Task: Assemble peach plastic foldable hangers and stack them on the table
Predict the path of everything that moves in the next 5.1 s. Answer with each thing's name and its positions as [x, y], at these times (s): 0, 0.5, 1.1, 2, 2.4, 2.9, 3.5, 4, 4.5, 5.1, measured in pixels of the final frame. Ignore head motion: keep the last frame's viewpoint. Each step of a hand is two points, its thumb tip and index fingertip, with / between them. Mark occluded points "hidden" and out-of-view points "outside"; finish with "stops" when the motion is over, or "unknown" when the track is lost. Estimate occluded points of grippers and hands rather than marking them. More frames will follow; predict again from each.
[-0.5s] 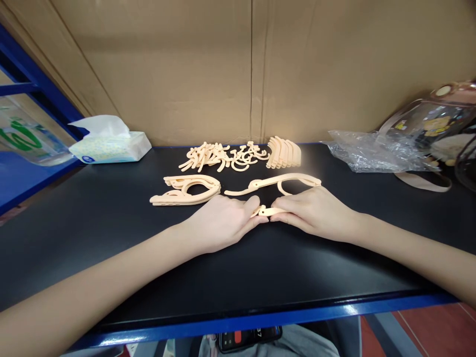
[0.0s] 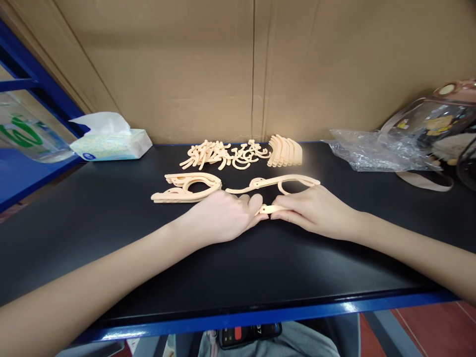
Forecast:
peach hanger arm extension: [257, 211] [257, 212] [258, 211] [252, 212] [251, 214] [250, 216] [249, 218] [247, 178] [264, 186] [272, 191]
left hand: [261, 213]/[246, 211] [262, 214]/[247, 214] [263, 212]/[246, 210] [260, 212]/[245, 217] [259, 211]/[243, 218] [261, 216]/[251, 220] [257, 217]/[251, 220] [252, 205]/[263, 204] [251, 205]/[262, 209] [264, 224]/[268, 215]
right hand: [274, 213]/[280, 218] [275, 214]/[280, 215] [274, 214]/[281, 219] [274, 213]/[281, 217] [273, 213]/[282, 216] [276, 216]/[275, 212] [289, 176]/[290, 186] [298, 174]/[283, 175] [296, 176]/[286, 177] [293, 180]/[284, 180]

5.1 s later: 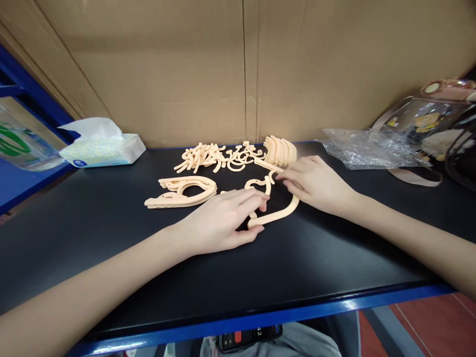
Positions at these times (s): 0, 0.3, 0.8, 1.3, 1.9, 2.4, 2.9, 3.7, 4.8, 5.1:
peach foldable hanger body: [283, 187] [283, 189] [281, 189] [277, 196] [276, 216] [268, 225] [248, 212] [240, 211] [238, 207] [240, 206]
peach hanger arm extension: [266, 193] [269, 195] [275, 206] [265, 205] [263, 216] [253, 214] hidden hidden hidden hidden
peach hanger arm extension: [248, 185] [248, 185] [248, 185] [248, 185] [248, 185] [260, 184] [265, 186] [280, 184] [306, 201] [299, 194]
left hand: [259, 227]/[263, 217] [257, 227]/[265, 218] [254, 228]/[269, 224] [250, 213]/[266, 208] [246, 205]/[259, 205] [259, 219]/[256, 206] [239, 204]/[252, 202] [246, 198]/[243, 201] [243, 195]/[242, 196] [266, 228]/[263, 212]
right hand: [287, 181]/[279, 181] [286, 181]/[277, 181] [283, 182]/[277, 178] [282, 190]/[269, 182] [276, 204]/[267, 199] [275, 192]/[269, 185] [276, 213]/[278, 216] [306, 175]/[295, 182] [296, 179]/[306, 184] [294, 182]/[295, 189]

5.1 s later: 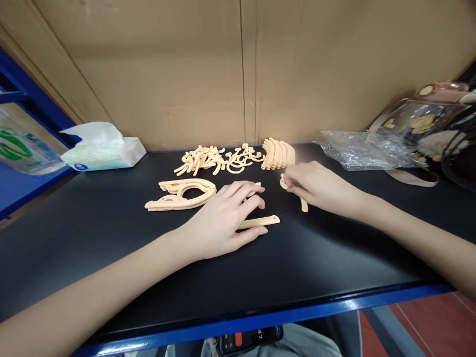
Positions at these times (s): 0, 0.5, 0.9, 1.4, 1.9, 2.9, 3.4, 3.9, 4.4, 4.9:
peach hanger arm extension: [297, 195] [286, 187] [282, 187] [282, 194] [282, 196] [282, 196] [282, 201] [283, 203] [283, 206] [286, 207]
left hand: [265, 230]/[262, 214] [261, 221]/[256, 223] [260, 212]/[253, 218] [258, 209]/[249, 214] [260, 211]/[258, 216] [259, 211]/[257, 217] [259, 214]/[255, 221] [260, 214]/[258, 221] [259, 216]/[263, 219] [260, 218]/[265, 219]
right hand: [292, 184]/[294, 191] [281, 187]/[287, 181] [282, 191]/[285, 191] [283, 195]/[284, 207] [279, 195]/[286, 211] [272, 203]/[292, 209] [273, 205]/[287, 211] [275, 209]/[285, 206] [275, 209]/[287, 205] [273, 213]/[287, 209]

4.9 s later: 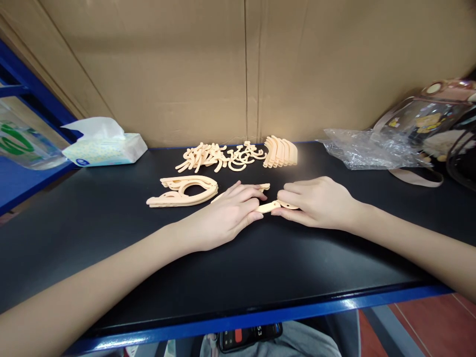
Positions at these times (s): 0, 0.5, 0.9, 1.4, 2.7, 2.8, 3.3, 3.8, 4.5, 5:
peach foldable hanger body: [243, 201] [244, 202] [245, 202] [244, 202] [249, 217] [250, 219] [250, 217] [251, 212] [253, 207] [255, 208]
peach hanger arm extension: [289, 205] [289, 206] [289, 208] [290, 209] [278, 237] [276, 239] [272, 233] [264, 232] [265, 208] [265, 208]
left hand: [262, 216]/[266, 217] [263, 216]/[266, 217] [263, 216]/[266, 217] [262, 216]/[259, 217] [264, 272]/[271, 191] [265, 273]/[271, 190] [262, 270]/[271, 189] [265, 252]/[270, 186] [265, 240]/[269, 189] [235, 204]/[262, 198]
right hand: [275, 211]/[289, 207] [275, 211]/[290, 207] [276, 212]/[291, 208] [278, 213]/[291, 211] [302, 263]/[293, 260] [303, 268]/[292, 265] [275, 228]/[269, 222] [280, 256]/[268, 237] [284, 208]/[273, 210] [280, 201]/[276, 201]

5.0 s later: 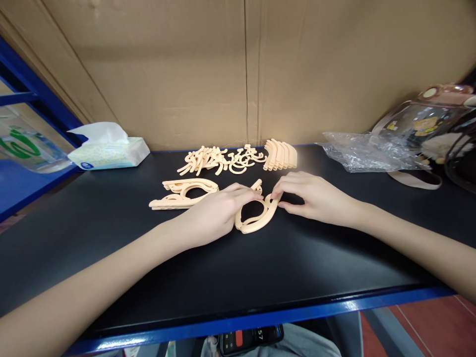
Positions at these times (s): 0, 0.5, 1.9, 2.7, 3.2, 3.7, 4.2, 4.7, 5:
peach foldable hanger body: [255, 210] [266, 214] [275, 205] [275, 206] [275, 211] [272, 208] [271, 211] [270, 209] [233, 174]
peach hanger arm extension: [266, 210] [278, 213] hidden hidden hidden hidden hidden hidden hidden
left hand: [236, 206]/[262, 200] [247, 214]/[268, 199] [269, 233]/[266, 188] [266, 228]/[268, 187] [262, 232]/[274, 194] [273, 235]/[273, 188] [276, 245]/[273, 188] [272, 237]/[274, 188] [235, 198]/[235, 158]
right hand: [280, 204]/[276, 204] [280, 196]/[274, 195] [277, 193]/[282, 203] [275, 194]/[289, 205] [271, 198]/[285, 211] [273, 196]/[285, 207] [272, 197]/[285, 209] [274, 193]/[284, 208] [279, 180]/[276, 198]

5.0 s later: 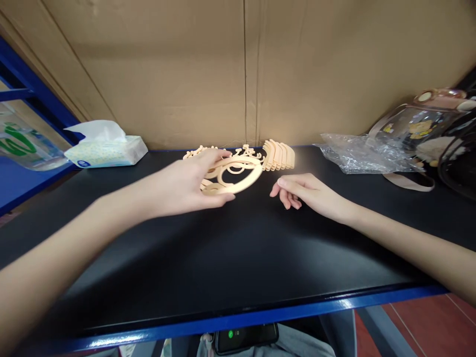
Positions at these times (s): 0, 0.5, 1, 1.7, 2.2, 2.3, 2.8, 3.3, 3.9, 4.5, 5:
peach foldable hanger body: [231, 175] [182, 184] stops
peach curved hanger arm: hidden hidden hidden hidden hidden hidden hidden hidden [290, 156] [289, 154] [277, 172]
left hand: [233, 198]/[233, 158] [183, 192]/[187, 170] [187, 194]/[195, 176] [186, 201]/[193, 172] [182, 201]/[192, 172] [182, 201]/[192, 169] [255, 222]/[260, 198] [265, 208]/[263, 187] [264, 209]/[262, 188] [263, 209]/[262, 189] [263, 202]/[258, 165]
right hand: [276, 181]/[273, 199] [273, 194]/[275, 201] [275, 209]/[266, 192] [275, 208]/[266, 191] [276, 208]/[266, 191] [276, 209]/[266, 191] [277, 206]/[265, 190] [280, 190]/[271, 180] [289, 145]/[291, 146] [286, 152]/[291, 147] [280, 178]/[272, 175]

